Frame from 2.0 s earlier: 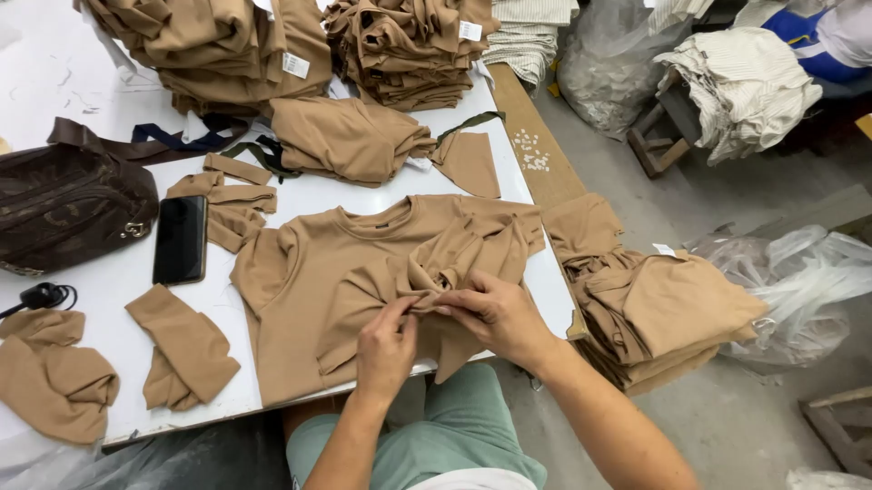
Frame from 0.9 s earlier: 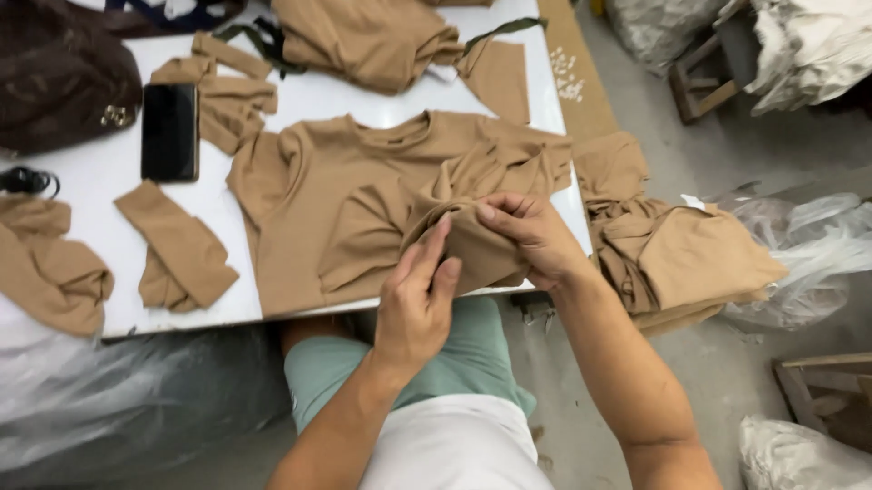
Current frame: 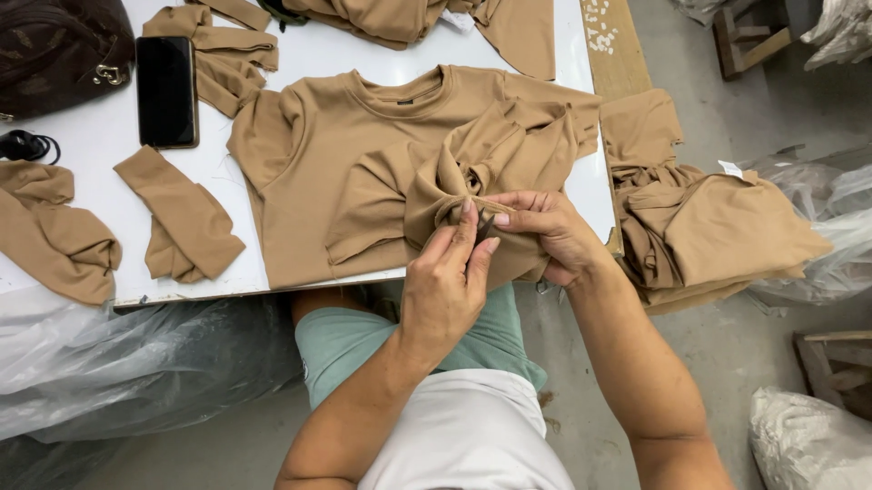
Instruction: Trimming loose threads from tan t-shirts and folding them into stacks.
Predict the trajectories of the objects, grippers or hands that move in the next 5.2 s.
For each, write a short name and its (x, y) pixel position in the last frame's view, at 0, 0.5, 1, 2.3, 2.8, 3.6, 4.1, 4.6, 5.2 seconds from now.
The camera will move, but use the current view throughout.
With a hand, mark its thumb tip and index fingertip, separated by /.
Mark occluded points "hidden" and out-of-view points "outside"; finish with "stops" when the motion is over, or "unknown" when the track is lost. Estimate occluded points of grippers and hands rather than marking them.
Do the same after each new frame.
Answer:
blue-handled thread snips: (478, 231) (478, 232) (477, 231) (440, 231) (434, 240) (443, 215) (447, 235) (399, 250) (407, 240)
left hand: (493, 241)/(474, 199) (492, 240)/(474, 201) (491, 239)/(472, 199) (464, 221)/(454, 176) (452, 239)/(447, 204) (474, 214)/(469, 180) (458, 226)/(453, 230) (417, 225)/(422, 247) (429, 219)/(434, 237)
right hand: (497, 220)/(479, 202) (494, 223)/(476, 203) (491, 225)/(476, 207) (467, 242)/(462, 219) (485, 229)/(484, 224) (485, 204)/(481, 207) (462, 242)/(460, 234) (479, 246)/(474, 243) (462, 262)/(485, 263)

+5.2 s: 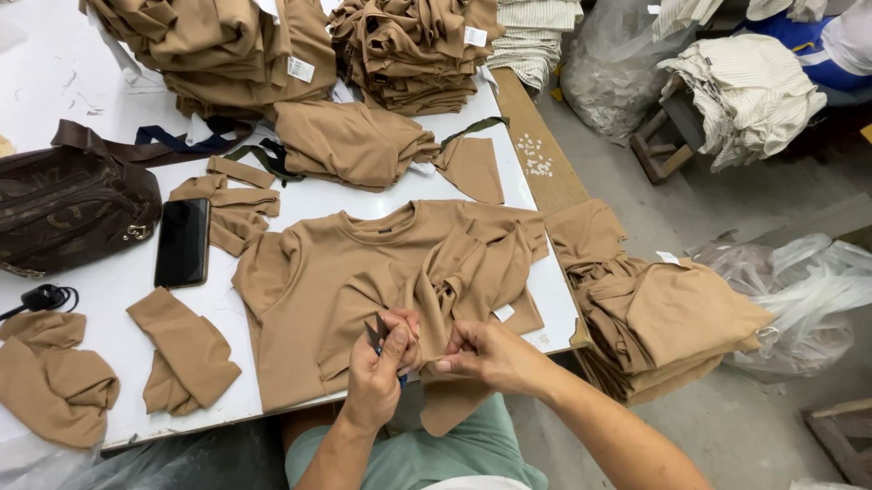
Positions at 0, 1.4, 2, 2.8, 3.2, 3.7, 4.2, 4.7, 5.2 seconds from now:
blue-handled thread snips: (384, 348) hidden (318, 339) (369, 366) (357, 362) (360, 361) (358, 318) (440, 325) (449, 341)
left hand: (402, 328)/(409, 343) (316, 349)/(333, 318) (333, 300)/(346, 313) (393, 360)/(396, 348) (330, 365)/(357, 343) (337, 349)/(347, 336) (356, 277)/(377, 283) (445, 329)/(434, 333) (458, 339)/(448, 345)
right hand: (437, 364)/(458, 364) (451, 338)/(484, 344) (432, 355)/(451, 359) (443, 342)/(464, 345) (452, 335)/(481, 341) (451, 332)/(467, 337) (429, 321)/(456, 332) (468, 316)/(449, 315) (469, 292)/(444, 281)

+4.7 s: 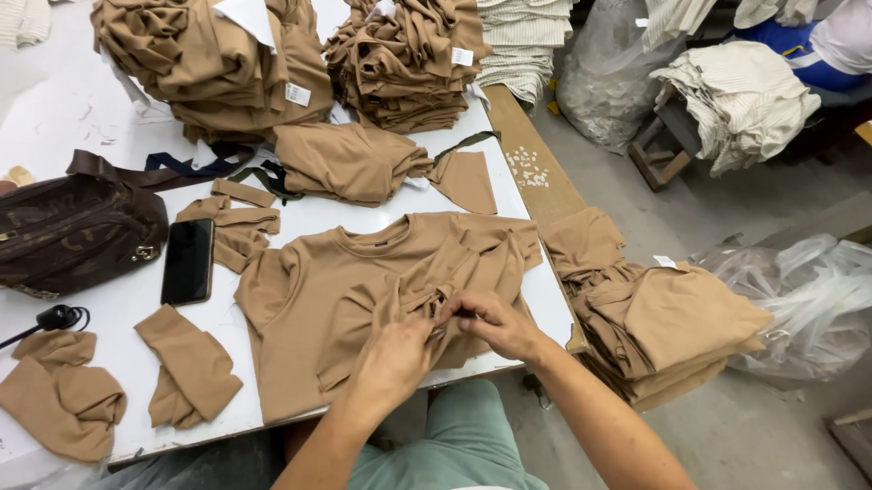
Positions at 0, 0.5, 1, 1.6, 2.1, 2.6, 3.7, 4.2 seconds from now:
blue-handled thread snips: (433, 333) (442, 349) (427, 358) (428, 330) (371, 325) (339, 327) (366, 310) (402, 315)
left hand: (438, 336)/(428, 341) (451, 346)/(442, 353) (438, 353)/(436, 359) (429, 334)/(437, 311) (399, 307)/(411, 307) (355, 293)/(372, 298) (374, 308)/(379, 296) (416, 306)/(425, 298)
right hand: (460, 323)/(442, 322) (462, 301)/(437, 290) (501, 283)/(473, 260) (437, 326)/(424, 313) (424, 332)/(448, 343) (431, 324)/(446, 333) (452, 293)/(456, 293) (464, 300)/(472, 295)

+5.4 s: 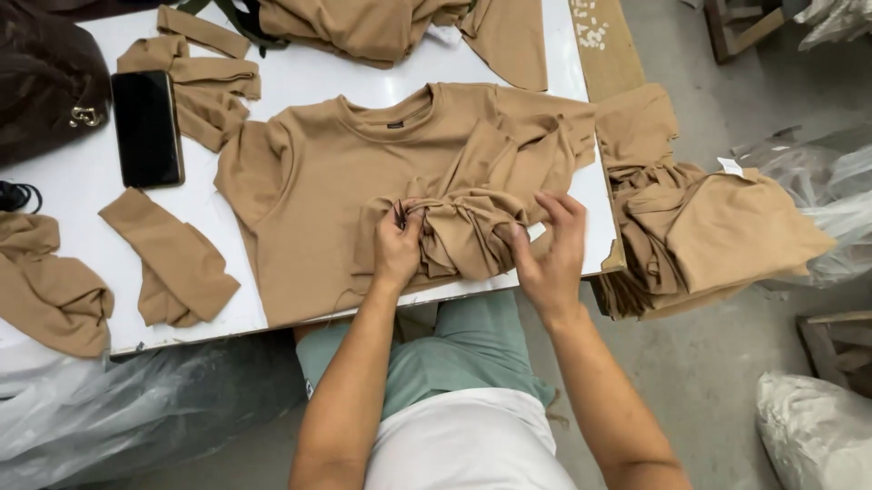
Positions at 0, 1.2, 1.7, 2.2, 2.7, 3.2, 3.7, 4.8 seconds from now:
crumpled tan t-shirt: (463, 211) (472, 211) (471, 201) (477, 213) (472, 203) (473, 205) (488, 203) (483, 199)
blue-handled thread snips: (399, 218) (389, 216) (420, 237) (284, 267) (159, 341) (380, 287) (412, 214) (435, 248)
left hand: (419, 211)/(425, 201) (406, 206)/(410, 199) (436, 238)/(443, 221) (323, 247)/(319, 241) (193, 305)/(185, 309) (413, 273)/(404, 267) (441, 198)/(439, 197) (457, 237)/(460, 241)
right hand: (516, 221)/(539, 193) (526, 237)/(532, 239) (458, 239)/(458, 226) (525, 208)/(524, 208) (520, 178)/(513, 175) (524, 179)/(519, 175) (526, 180)/(520, 177) (458, 262)/(465, 268)

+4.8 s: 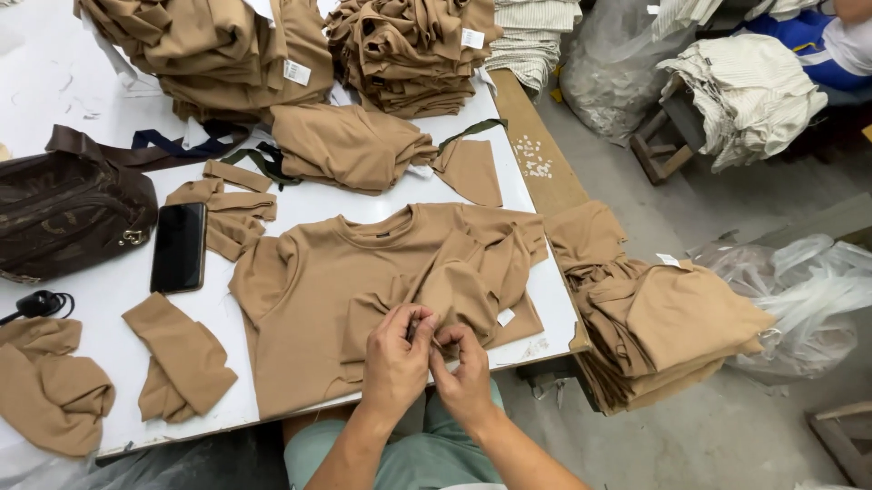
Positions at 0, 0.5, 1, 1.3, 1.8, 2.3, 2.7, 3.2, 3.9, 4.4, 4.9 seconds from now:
crumpled tan t-shirt: (450, 289) (453, 289) (452, 290) (452, 293) (452, 295) (440, 300) (426, 302) (418, 295) (421, 293) (433, 291) (441, 300)
blue-handled thread snips: (411, 329) (421, 333) (375, 324) (357, 308) (329, 283) (286, 281) (306, 282) (274, 303) (301, 306) (278, 312) (267, 315)
left hand: (429, 319)/(433, 322) (442, 323)/(443, 333) (399, 311)/(400, 320) (417, 354)/(427, 349) (338, 259)/(342, 258) (284, 232)/(298, 245) (305, 230)/(321, 237) (271, 257)/(286, 262) (301, 262)/(318, 262) (279, 268)/(297, 270) (263, 268)/(280, 268)
right hand: (433, 343)/(439, 348) (443, 342)/(448, 350) (451, 334)/(459, 341) (447, 342)/(460, 345) (450, 325)/(458, 326) (487, 300)/(501, 304) (407, 354)/(413, 316) (462, 278)/(475, 266) (390, 323)/(390, 303) (410, 306)/(409, 301) (455, 322)/(462, 319)

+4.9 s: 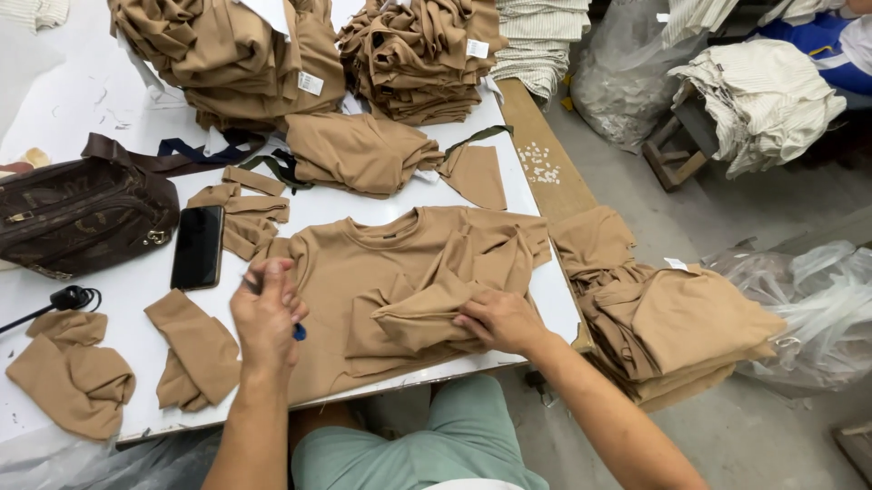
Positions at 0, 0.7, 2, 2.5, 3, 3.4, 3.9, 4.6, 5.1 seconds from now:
crumpled tan t-shirt: (443, 297) (445, 297) (446, 293) (444, 294) (438, 301) (451, 322) (424, 329) (408, 324) (417, 296)
left hand: (274, 263)/(289, 263) (277, 278)/(293, 279) (181, 309)/(176, 292) (445, 317)/(444, 307) (394, 287)/(383, 282) (440, 249)/(451, 259) (297, 216)/(291, 165) (433, 131)/(440, 161) (374, 206)/(386, 201)
right hand: (456, 318)/(464, 316) (443, 327)/(431, 311) (493, 303)/(487, 300) (473, 311)/(466, 306) (519, 207)/(499, 221) (597, 63)/(565, 65) (512, 98)/(488, 155) (393, 210)/(385, 230) (472, 108)/(462, 148)

